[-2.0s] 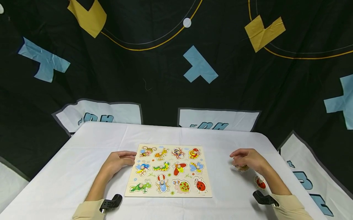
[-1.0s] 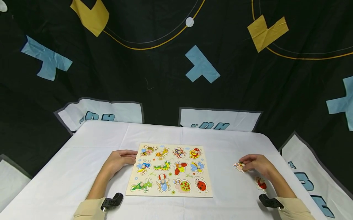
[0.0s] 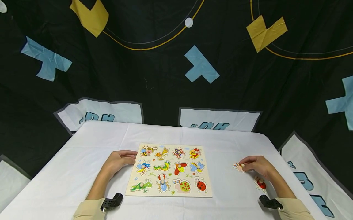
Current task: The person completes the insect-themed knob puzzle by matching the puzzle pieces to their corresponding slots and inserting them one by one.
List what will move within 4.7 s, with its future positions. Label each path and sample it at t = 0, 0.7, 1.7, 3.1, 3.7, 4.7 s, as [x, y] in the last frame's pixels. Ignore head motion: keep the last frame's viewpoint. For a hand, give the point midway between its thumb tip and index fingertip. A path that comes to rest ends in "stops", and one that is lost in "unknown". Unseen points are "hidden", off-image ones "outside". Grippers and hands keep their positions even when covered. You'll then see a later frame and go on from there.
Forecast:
snail puzzle piece: [241, 167] [241, 167] [233, 165] [215, 167] [203, 171] [188, 180]
right hand: [236, 165] [237, 165] [228, 162] [210, 166] [200, 169] [185, 178]

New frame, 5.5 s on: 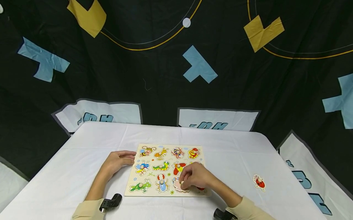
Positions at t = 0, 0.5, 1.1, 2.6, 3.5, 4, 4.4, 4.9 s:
right hand: [177, 184] [177, 186] [177, 186] [181, 183] [203, 171] [213, 167] [223, 166] [236, 167]

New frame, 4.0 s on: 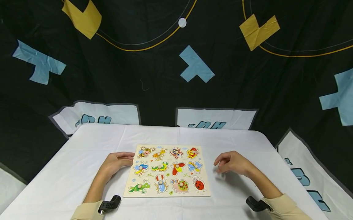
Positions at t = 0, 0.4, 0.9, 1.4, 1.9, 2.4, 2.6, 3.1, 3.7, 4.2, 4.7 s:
red ladybug puzzle piece: [258, 180] [258, 180] [258, 180] [258, 180] [259, 181] [259, 181] [259, 180] [258, 180] [249, 178] [238, 175] [226, 175]
right hand: [212, 167] [221, 165] [235, 166] [246, 170] [251, 176] [252, 178] [252, 178] [251, 177] [243, 175] [231, 172] [219, 173]

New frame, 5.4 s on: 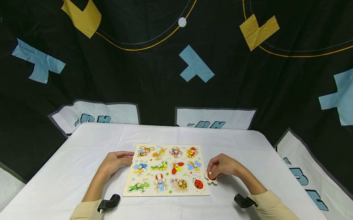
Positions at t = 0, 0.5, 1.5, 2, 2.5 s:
red ladybug puzzle piece: [211, 177] [204, 180] [198, 183] stops
right hand: [205, 174] [198, 178] [193, 182] stops

